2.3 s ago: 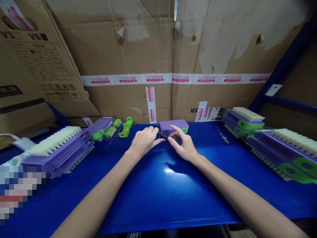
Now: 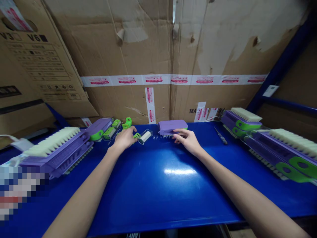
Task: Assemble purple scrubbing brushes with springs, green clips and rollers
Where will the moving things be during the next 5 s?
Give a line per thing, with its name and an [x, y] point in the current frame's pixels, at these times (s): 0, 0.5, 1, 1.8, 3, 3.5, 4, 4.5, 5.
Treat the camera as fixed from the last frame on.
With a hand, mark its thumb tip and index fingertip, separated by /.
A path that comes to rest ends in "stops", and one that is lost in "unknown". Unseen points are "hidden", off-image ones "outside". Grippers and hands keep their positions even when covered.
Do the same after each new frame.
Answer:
metal coil spring: [163, 137] [171, 133] [171, 132] [170, 132] [185, 132] stops
green plastic clip: [137, 136] [156, 135] [166, 143] [171, 140] [171, 140] [161, 130] [165, 134] [163, 132] [165, 134]
left hand: [135, 139]/[136, 133] [156, 134]/[152, 140] [166, 142]/[164, 146] [171, 141]/[170, 143] [169, 140]/[170, 142] [161, 133]/[166, 133] [170, 137]/[171, 137] [169, 134]/[167, 136] [168, 136]/[167, 128]

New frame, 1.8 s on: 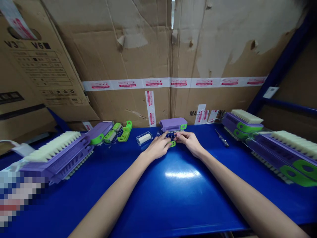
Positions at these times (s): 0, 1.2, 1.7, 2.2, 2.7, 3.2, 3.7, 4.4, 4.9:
metal coil spring: [171, 135] [186, 135] [187, 136] [187, 136] [190, 135] [188, 136] [188, 136] [185, 137] [184, 139]
green plastic clip: [172, 143] [171, 143] [162, 134] [165, 138] [164, 135] [166, 137] [167, 138] stops
left hand: [172, 144]/[170, 146] [170, 144]/[170, 145] [162, 136]/[166, 136] [171, 140]/[172, 140] [169, 137]/[167, 139] [168, 139]/[168, 131] [173, 143]/[170, 133] [171, 143]/[171, 132] [169, 141]/[170, 132]
right hand: [177, 134]/[174, 135] [175, 134]/[175, 134] [175, 136]/[174, 132] [173, 138]/[173, 134] [175, 135]/[176, 132] [173, 138]/[173, 134] [173, 139]/[174, 134] [172, 141]/[172, 137] [170, 141]/[171, 136]

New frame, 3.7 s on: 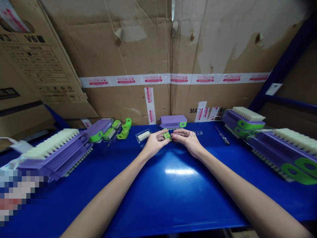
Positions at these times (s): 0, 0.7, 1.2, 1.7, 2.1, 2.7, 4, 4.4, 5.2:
metal coil spring: [188, 134] [185, 135] [184, 136] [183, 138] [179, 138] [182, 138] [183, 138] [181, 138] [184, 128]
left hand: [173, 141]/[170, 130] [171, 140]/[171, 129] [169, 138]/[170, 129] [169, 140]/[169, 132] [169, 141]/[169, 132] [169, 141]/[168, 132] [171, 143]/[170, 133] [167, 133]/[164, 135] [170, 138]/[164, 135]
right hand: [173, 136]/[174, 132] [171, 139]/[172, 134] [170, 138]/[171, 134] [169, 141]/[169, 135] [170, 142]/[168, 136] [170, 141]/[170, 137] [171, 142]/[170, 137] [170, 142]/[169, 138] [174, 136]/[176, 137]

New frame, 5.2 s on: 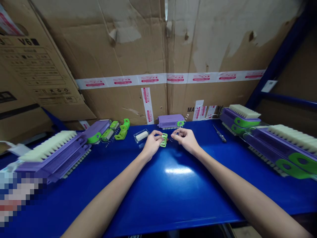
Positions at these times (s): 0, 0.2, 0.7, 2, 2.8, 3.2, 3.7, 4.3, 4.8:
metal coil spring: [181, 127] [181, 127] [186, 129] [181, 139] [181, 137] [180, 137] [179, 138] stops
left hand: [167, 138]/[161, 134] [166, 138]/[161, 134] [168, 136]/[169, 134] [166, 143]/[168, 130] [165, 136]/[166, 130] [166, 137]/[167, 131] [165, 139]/[166, 130] [164, 139]/[168, 133] [167, 142]/[170, 133]
right hand: [170, 135]/[173, 136] [172, 134]/[176, 137] [170, 134]/[171, 136] [167, 141]/[165, 138] [168, 139]/[167, 135] [168, 140]/[167, 136] [167, 140]/[167, 135] [167, 142]/[165, 137] [168, 142]/[166, 138]

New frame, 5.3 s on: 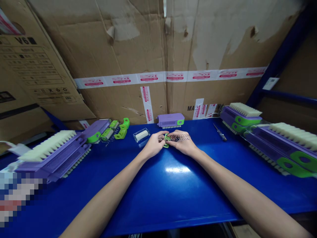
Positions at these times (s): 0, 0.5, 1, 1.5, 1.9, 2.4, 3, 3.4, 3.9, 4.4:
metal coil spring: [179, 138] [178, 141] [175, 149] [169, 139] [174, 140] [181, 133] [182, 131] [183, 129] [184, 130] [183, 132]
green plastic clip: [166, 141] [167, 142] [167, 142] [166, 140] [165, 141] [167, 138] [166, 137] stops
left hand: [167, 142]/[170, 133] [168, 142]/[172, 133] [168, 145]/[171, 132] [169, 145]/[169, 130] [169, 147]/[169, 130] [170, 145]/[168, 131] [166, 141]/[166, 132] [166, 140]/[165, 130] [167, 142]/[165, 127] [168, 139]/[167, 127]
right hand: [167, 141]/[166, 138] [168, 141]/[167, 138] [168, 141]/[167, 138] [169, 142]/[164, 137] [169, 141]/[165, 138] [169, 138]/[168, 134] [167, 136]/[169, 132] [169, 132]/[171, 132] [169, 135]/[171, 129] [169, 139]/[170, 132]

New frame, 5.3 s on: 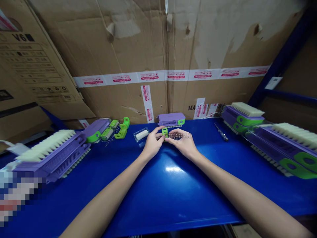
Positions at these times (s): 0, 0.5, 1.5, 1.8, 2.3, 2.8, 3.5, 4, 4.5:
green plastic clip: [165, 134] [166, 135] [166, 137] [165, 135] [166, 138] [166, 140] stops
left hand: [166, 135]/[166, 127] [166, 134]/[166, 126] [166, 137]/[167, 127] [166, 139]/[166, 127] [165, 139]/[168, 130] [166, 138]/[168, 131] [168, 141]/[170, 132] stops

